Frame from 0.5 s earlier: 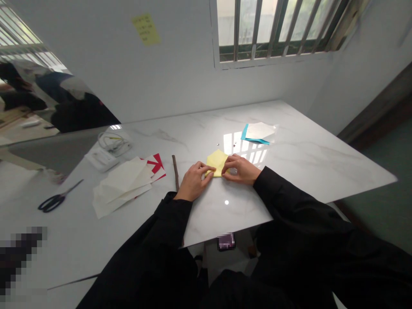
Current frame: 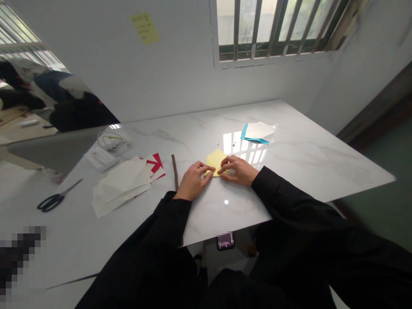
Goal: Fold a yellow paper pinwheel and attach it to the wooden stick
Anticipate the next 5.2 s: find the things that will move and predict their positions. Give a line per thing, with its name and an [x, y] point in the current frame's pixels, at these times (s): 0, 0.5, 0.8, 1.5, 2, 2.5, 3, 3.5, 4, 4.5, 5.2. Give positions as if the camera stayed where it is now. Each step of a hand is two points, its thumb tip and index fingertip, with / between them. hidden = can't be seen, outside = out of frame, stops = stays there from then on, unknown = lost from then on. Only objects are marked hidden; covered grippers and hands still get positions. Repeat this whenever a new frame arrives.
yellow folded paper: [216, 163] [217, 162] [217, 164] [216, 170] [218, 177] stops
right hand: [220, 175]/[219, 176] [217, 174]/[219, 173] [226, 174]/[218, 174] [218, 181]/[211, 180] [232, 168]/[220, 171] [226, 177]/[220, 175] [225, 181]/[222, 178] [225, 172]/[220, 173] [228, 172]/[221, 170] [224, 173]/[219, 172] [227, 176]/[221, 178]

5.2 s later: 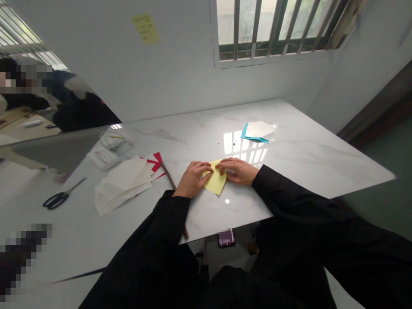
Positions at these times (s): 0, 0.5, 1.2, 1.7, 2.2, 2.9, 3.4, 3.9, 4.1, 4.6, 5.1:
yellow folded paper: [216, 177] [216, 168] stops
left hand: [211, 174]/[213, 174] [207, 180]/[214, 169] [211, 178]/[214, 175] [216, 182]/[215, 178] [213, 179]/[213, 180] [212, 179]/[211, 179] [212, 176]/[210, 180] stops
right hand: [227, 175]/[221, 177] [228, 168]/[224, 168] [231, 172]/[226, 171] [231, 175]/[224, 172] [230, 174]/[222, 169] [230, 170]/[230, 174] [229, 170]/[234, 172] [229, 170]/[232, 172] [229, 170]/[230, 173] [228, 172]/[231, 173] [229, 173]/[221, 167]

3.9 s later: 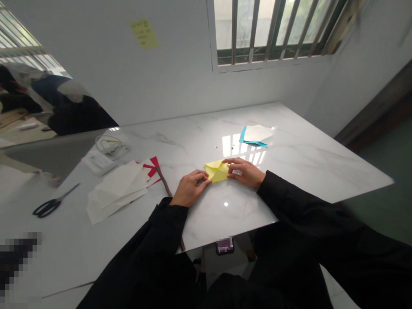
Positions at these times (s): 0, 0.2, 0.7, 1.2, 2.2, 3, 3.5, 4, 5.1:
left hand: [211, 181]/[208, 185] [210, 180]/[208, 185] [211, 180]/[208, 185] [212, 180]/[208, 185] [213, 187]/[208, 188] [211, 180]/[208, 184] [216, 181]/[221, 176] stops
right hand: [228, 175]/[230, 177] [227, 175]/[229, 177] [227, 177]/[230, 177] [228, 177]/[219, 172] [230, 181]/[233, 181] [230, 178]/[232, 178] [231, 177]/[222, 174] [230, 177]/[223, 176] [220, 179]/[223, 174]

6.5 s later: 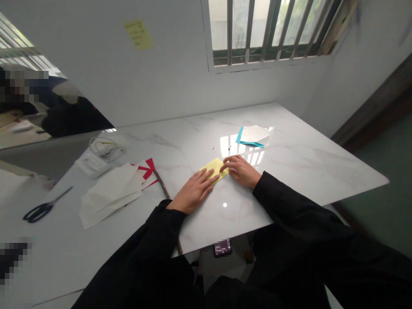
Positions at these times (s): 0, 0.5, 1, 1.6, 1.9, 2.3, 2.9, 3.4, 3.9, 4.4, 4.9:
yellow folded paper: [214, 171] [212, 171] [212, 173] [213, 171] [213, 170] [215, 164] [209, 157] [208, 158] [201, 154] [205, 157] [212, 160]
small dark pushpin: [229, 148] [229, 148] [229, 148] [229, 148] [229, 148] [229, 148] [228, 149] [227, 148] [217, 152] hidden hidden
left hand: [213, 187]/[219, 178] [221, 202]/[221, 177] [221, 204]/[222, 179] [210, 169]/[207, 162] [212, 164]/[207, 161] [214, 164]/[212, 158] [209, 156]/[205, 155] [209, 157]/[202, 155] [203, 155]/[197, 154] [207, 158]/[200, 154] [211, 156]/[210, 155]
right hand: [232, 170]/[220, 172] [228, 176]/[222, 181] [221, 171]/[213, 167] [221, 169]/[215, 164] [221, 167]/[215, 162] [229, 152]/[223, 149] [231, 147]/[229, 148] [225, 143]/[228, 144] [218, 150]/[218, 148] [217, 157]/[218, 157] [215, 157]/[217, 157]

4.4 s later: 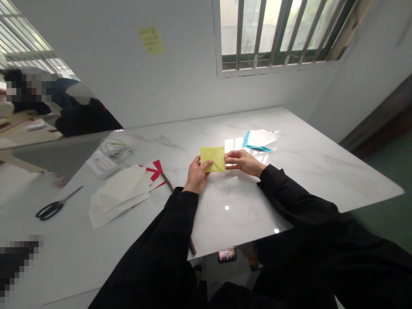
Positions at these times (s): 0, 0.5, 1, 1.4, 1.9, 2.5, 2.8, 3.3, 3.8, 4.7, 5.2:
left hand: [214, 161]/[207, 157] [219, 159]/[217, 158] stops
right hand: [225, 160]/[225, 160] [222, 161]/[224, 160] [221, 160]/[222, 161] [221, 162]/[221, 164] [220, 162]/[220, 164] [219, 162]/[220, 163] [219, 161]/[220, 163] [218, 160]/[221, 163] [218, 159]/[221, 159] stops

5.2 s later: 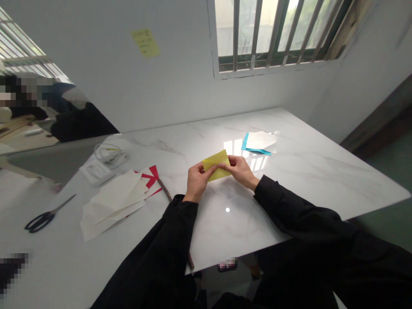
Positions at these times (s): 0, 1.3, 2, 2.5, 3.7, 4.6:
brown wooden stick: [171, 200] [171, 200] [171, 200] [171, 200] [171, 200] [186, 221]
left hand: [221, 166]/[216, 163] [221, 166]/[216, 166] [220, 166]/[216, 164] [220, 165]/[215, 162] [168, 196]/[160, 191] [190, 177]/[190, 169]

